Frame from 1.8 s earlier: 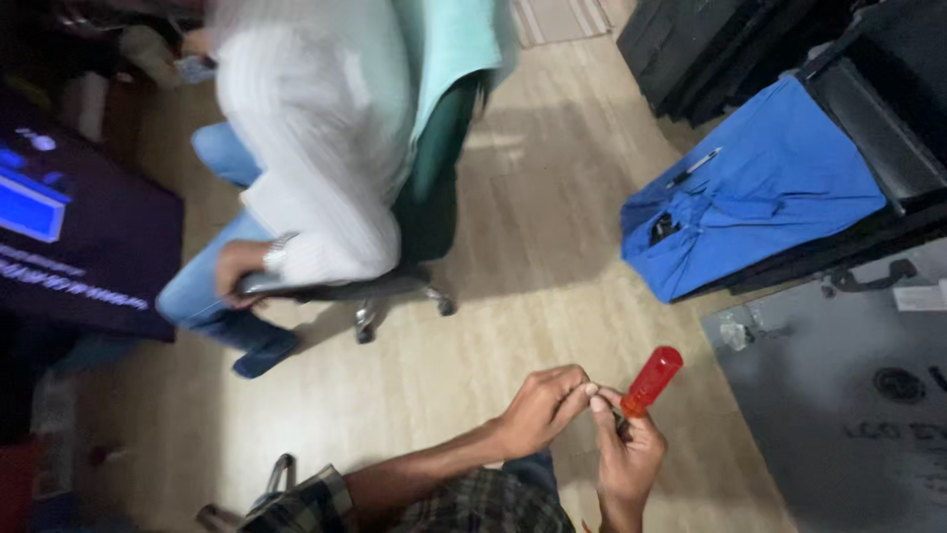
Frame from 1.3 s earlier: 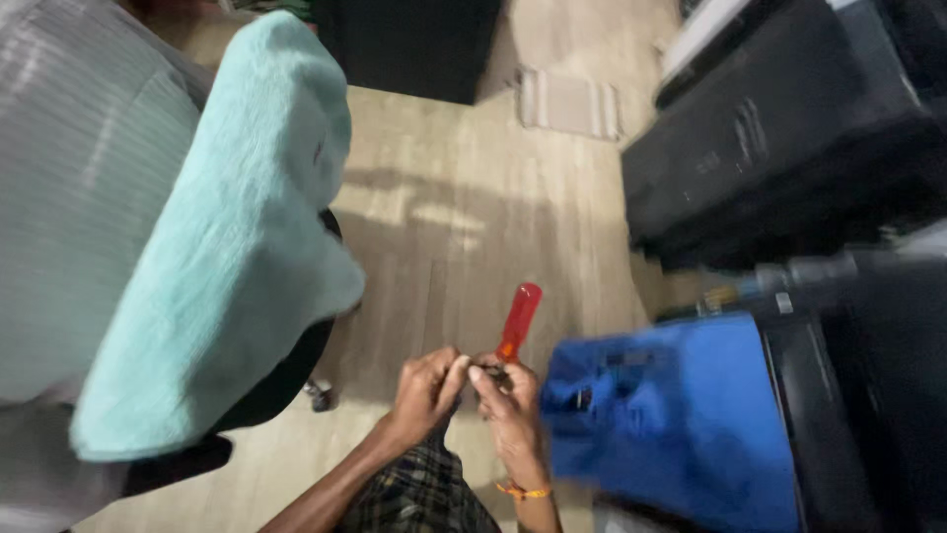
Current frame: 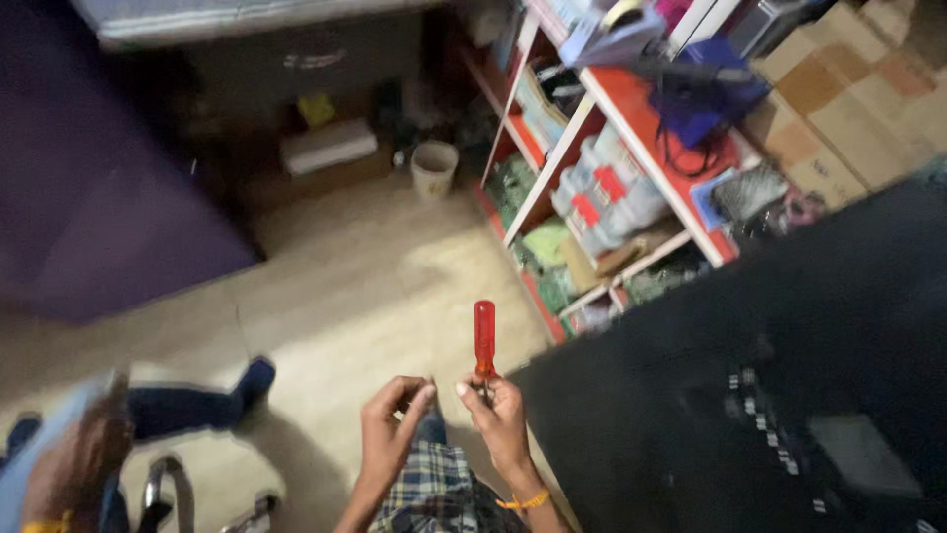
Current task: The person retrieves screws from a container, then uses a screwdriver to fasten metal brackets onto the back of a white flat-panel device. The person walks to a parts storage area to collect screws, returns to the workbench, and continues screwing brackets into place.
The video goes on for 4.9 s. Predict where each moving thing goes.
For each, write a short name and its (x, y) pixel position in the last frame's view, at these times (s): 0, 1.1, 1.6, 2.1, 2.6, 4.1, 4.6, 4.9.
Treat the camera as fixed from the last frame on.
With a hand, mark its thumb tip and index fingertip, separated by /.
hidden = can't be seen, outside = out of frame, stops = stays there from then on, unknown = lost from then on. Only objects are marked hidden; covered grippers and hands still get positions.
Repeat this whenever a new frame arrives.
red-handled screwdriver: (484, 364) (643, 84) (649, 64) outside (585, 5) (575, 35) stops
left hand: (430, 390)/(429, 388) outside (648, 2)/(640, 14) outside/(599, 3) (606, 7)/(605, 15) (587, 32)/(586, 38) stops
right hand: (461, 388)/(462, 387) (625, 80)/(619, 86) (630, 65)/(631, 66) outside outside (726, 19)/(729, 8) (730, 7)/(732, 3) (718, 3)/outside

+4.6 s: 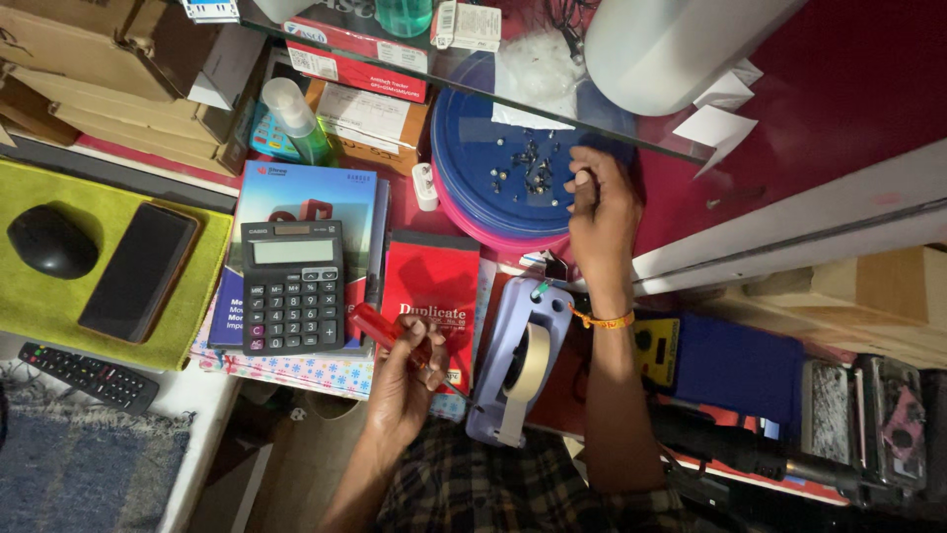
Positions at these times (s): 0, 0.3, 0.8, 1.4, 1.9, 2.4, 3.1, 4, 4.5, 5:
right hand: (581, 169)/(574, 152) (562, 177)/(552, 148) (578, 199)/(541, 168) (582, 187)/(561, 157) (588, 181)/(574, 151) (564, 163)/(559, 139) (549, 117)/(562, 117) (540, 133)/(537, 123) (515, 161)/(517, 144) (543, 141)/(537, 139)

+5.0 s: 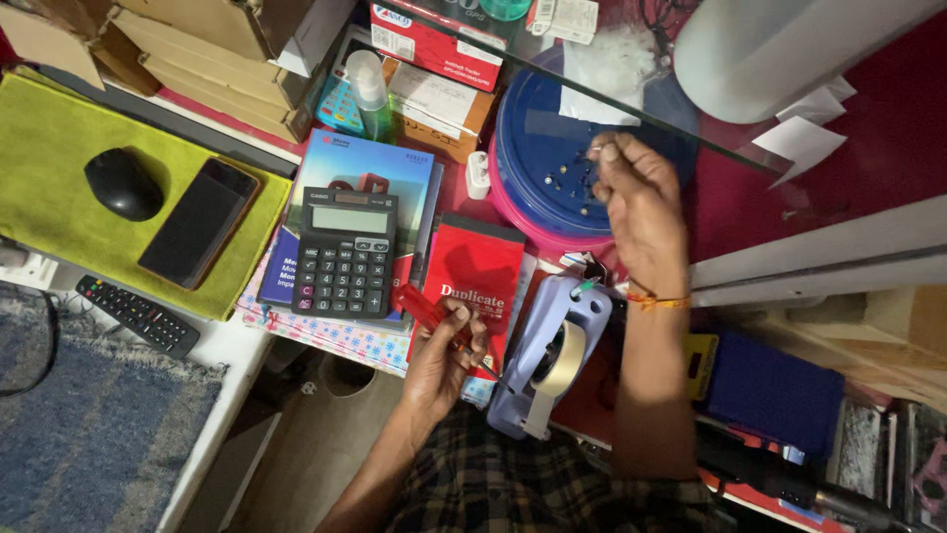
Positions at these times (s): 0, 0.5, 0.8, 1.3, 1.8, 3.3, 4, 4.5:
few small silver screws: hidden hidden hidden hidden hidden hidden (528, 347) (512, 298)
right hand: (603, 151)/(596, 149) (628, 150)/(620, 149) (626, 162)/(623, 160) (622, 178)/(620, 172) (661, 170)/(655, 158) (558, 180)/(560, 169) (540, 270)/(519, 264) (547, 272)/(488, 260)

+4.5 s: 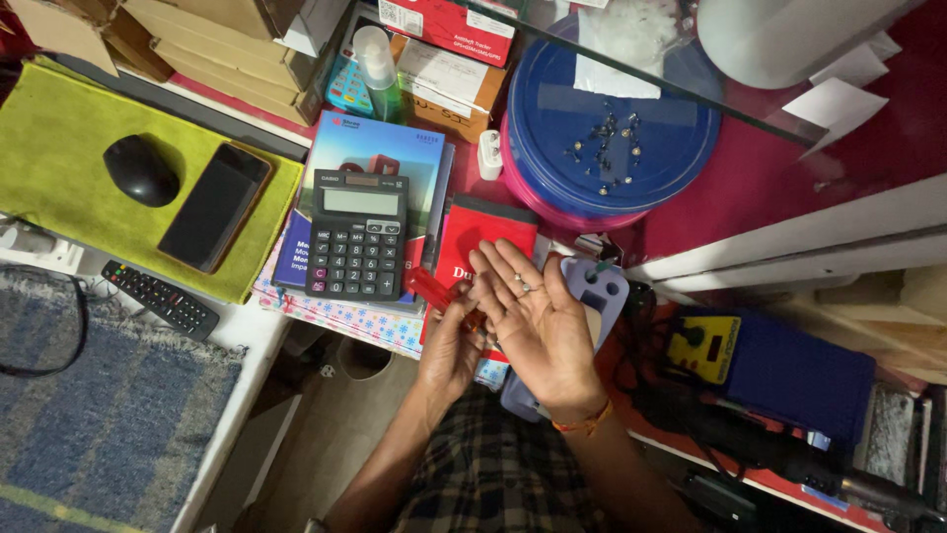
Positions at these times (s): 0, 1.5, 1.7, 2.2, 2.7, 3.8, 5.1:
red-handled screwdriver: (451, 303) (258, 405) (272, 393) (310, 409) (330, 448) (83, 495) outside
few small silver screws: (524, 284) hidden hidden hidden hidden hidden (153, 381)
left hand: (470, 292)/(474, 285) (292, 378)/(301, 379) (306, 369)/(313, 370) (339, 382)/(345, 386) (354, 416)/(364, 413) (135, 450)/(122, 467) (246, 297)/(234, 274)
right hand: (559, 257)/(499, 245) (644, 164)/(645, 151) (637, 159)/(635, 156) (475, 306)/(457, 300) (444, 321)/(418, 323) (165, 394)/(164, 385) (541, 246)/(540, 231)

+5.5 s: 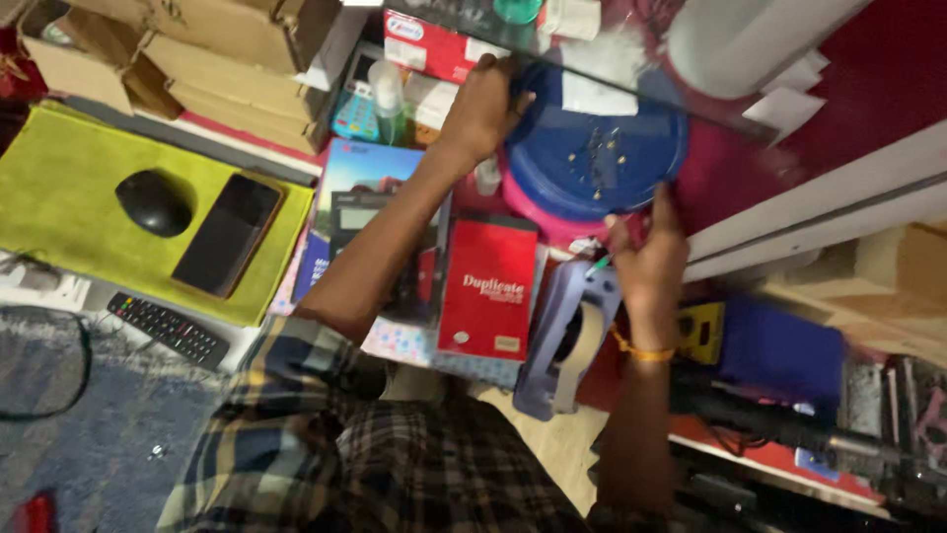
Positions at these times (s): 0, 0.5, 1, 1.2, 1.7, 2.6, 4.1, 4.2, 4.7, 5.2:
round blue plastic lid: (596, 133) (600, 132) (599, 129) (599, 129) (602, 131) (612, 113) (346, 339) (351, 339) (366, 337) (368, 340)
left hand: (532, 94)/(519, 72) (530, 83)/(535, 69) (556, 43)/(558, 32) (558, 47)/(562, 35) (573, 44)/(578, 30) (558, 29)/(563, 9) (249, 339)/(248, 320) (253, 339)/(253, 323) (269, 337)/(271, 314) (273, 342)/(275, 320)
right hand: (611, 220)/(659, 182) (616, 218)/(645, 187) (611, 220)/(642, 187) (610, 213)/(640, 184) (616, 205)/(641, 181) (637, 198)/(650, 171) (629, 177)/(624, 162) (625, 177)/(618, 161) (631, 166)/(622, 153) (644, 163)/(628, 146)

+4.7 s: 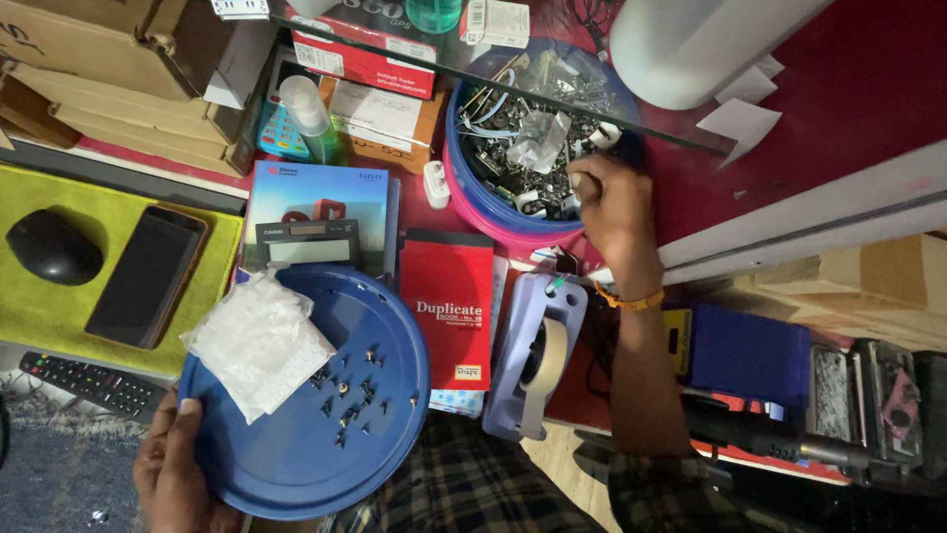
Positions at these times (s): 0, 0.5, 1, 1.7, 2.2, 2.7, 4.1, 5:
round blue plastic lid: (303, 391) (307, 393) (304, 390) (310, 390) (316, 391) (331, 383) (342, 389) (371, 349)
left hand: (191, 403)/(195, 372) (197, 407)/(201, 378) (195, 411)/(192, 384) (201, 410)/(199, 383) (210, 407)/(205, 381) (226, 394)/(224, 364) (233, 395)/(241, 367) (258, 343)/(269, 316)
right hand: (583, 178)/(573, 164) (596, 175)/(577, 157) (608, 182)/(596, 152) (622, 162)/(613, 138) (605, 171)/(592, 133) (604, 169)/(595, 144) (549, 116)/(545, 105) (526, 108)/(522, 105)

